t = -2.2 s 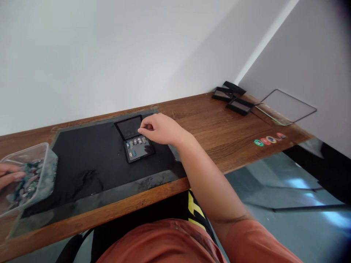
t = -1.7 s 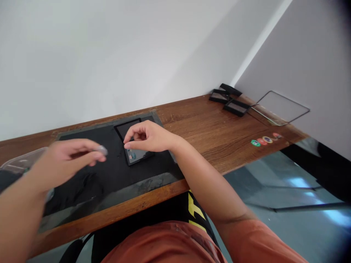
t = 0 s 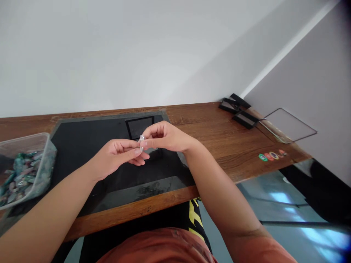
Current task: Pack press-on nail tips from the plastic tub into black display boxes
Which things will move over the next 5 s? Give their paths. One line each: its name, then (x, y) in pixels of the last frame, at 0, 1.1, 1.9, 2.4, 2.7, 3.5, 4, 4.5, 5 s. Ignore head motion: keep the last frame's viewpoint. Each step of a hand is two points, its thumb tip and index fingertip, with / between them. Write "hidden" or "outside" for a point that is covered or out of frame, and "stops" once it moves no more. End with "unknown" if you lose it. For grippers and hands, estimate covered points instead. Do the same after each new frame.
silver glitter nail tip: (142, 138) (145, 136) (150, 153) (152, 152) (153, 152) hidden hidden hidden (151, 152)
teal and silver nail tip: (140, 148) (133, 138) (131, 136) (138, 146) (139, 146) (139, 147) (133, 146) stops
left hand: (143, 150)/(147, 149) (137, 142)/(140, 145) (136, 141)/(136, 143) (144, 149)/(142, 156) (144, 150)/(141, 158) (144, 151)/(139, 163) (140, 148)/(141, 144) (138, 146)/(139, 143) (138, 145)/(135, 143)
right hand: (141, 147)/(142, 146) (144, 134)/(147, 141) (152, 151)/(153, 153) (154, 148)/(154, 147) (147, 144)/(148, 142) (143, 153)/(138, 146) (151, 153)/(146, 148) (151, 156)/(147, 148) (155, 155)/(155, 152)

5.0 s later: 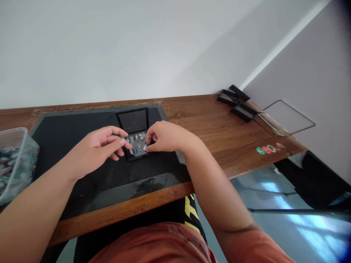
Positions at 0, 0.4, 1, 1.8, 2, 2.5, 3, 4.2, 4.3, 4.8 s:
left hand: (130, 140)/(127, 137) (130, 140)/(127, 137) (129, 140)/(128, 138) (133, 141)/(133, 142) (132, 140)/(133, 138) (132, 139)/(130, 143) (135, 142)/(133, 147) (126, 140)/(122, 141) stops
right hand: (149, 151)/(150, 147) (148, 144)/(146, 146) (147, 148)/(142, 144) (142, 140)/(140, 136) (141, 142)/(137, 137) (136, 145)/(133, 139) (136, 145)/(131, 140) (158, 147)/(148, 147) (158, 146)/(148, 147) (157, 147)/(149, 150)

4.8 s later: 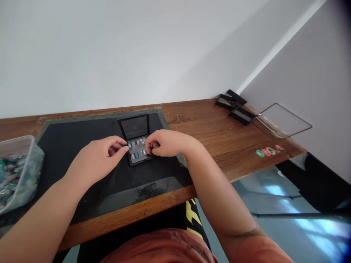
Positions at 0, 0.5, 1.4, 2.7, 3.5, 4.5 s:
left hand: (129, 147)/(125, 147) (133, 156)/(129, 152) (128, 148)/(128, 146) (123, 145)/(125, 143) (124, 144)/(129, 146) (132, 149)/(128, 145)

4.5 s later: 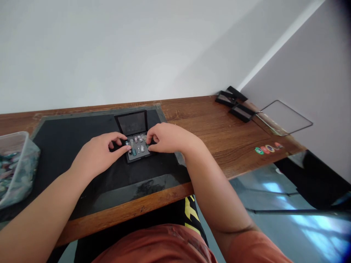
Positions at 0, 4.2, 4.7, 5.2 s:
left hand: (129, 146)/(126, 143) (121, 142)/(124, 141) stops

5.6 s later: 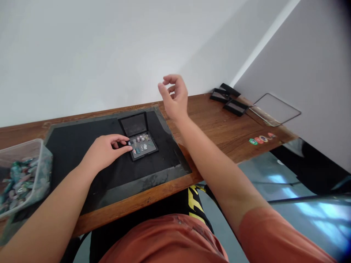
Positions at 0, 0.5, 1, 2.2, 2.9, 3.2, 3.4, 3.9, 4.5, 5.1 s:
right hand: (159, 87)/(159, 82) (149, 102)/(148, 105) (139, 122)/(138, 115) (148, 145)/(143, 119) (145, 136)/(143, 120) (146, 134)/(144, 119) (146, 135)/(144, 117) (146, 130)/(146, 117) (146, 138)/(144, 135) (148, 139)/(147, 138)

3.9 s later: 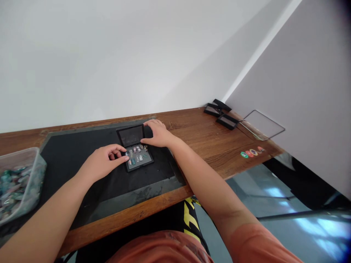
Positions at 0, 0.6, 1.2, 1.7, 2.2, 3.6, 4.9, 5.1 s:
right hand: (143, 141)/(143, 128) (142, 149)/(140, 146) (144, 150)/(143, 149) (145, 148)/(142, 150) (144, 145)/(140, 148) (141, 151)/(142, 147) (146, 151)/(145, 145) (147, 151)/(146, 145)

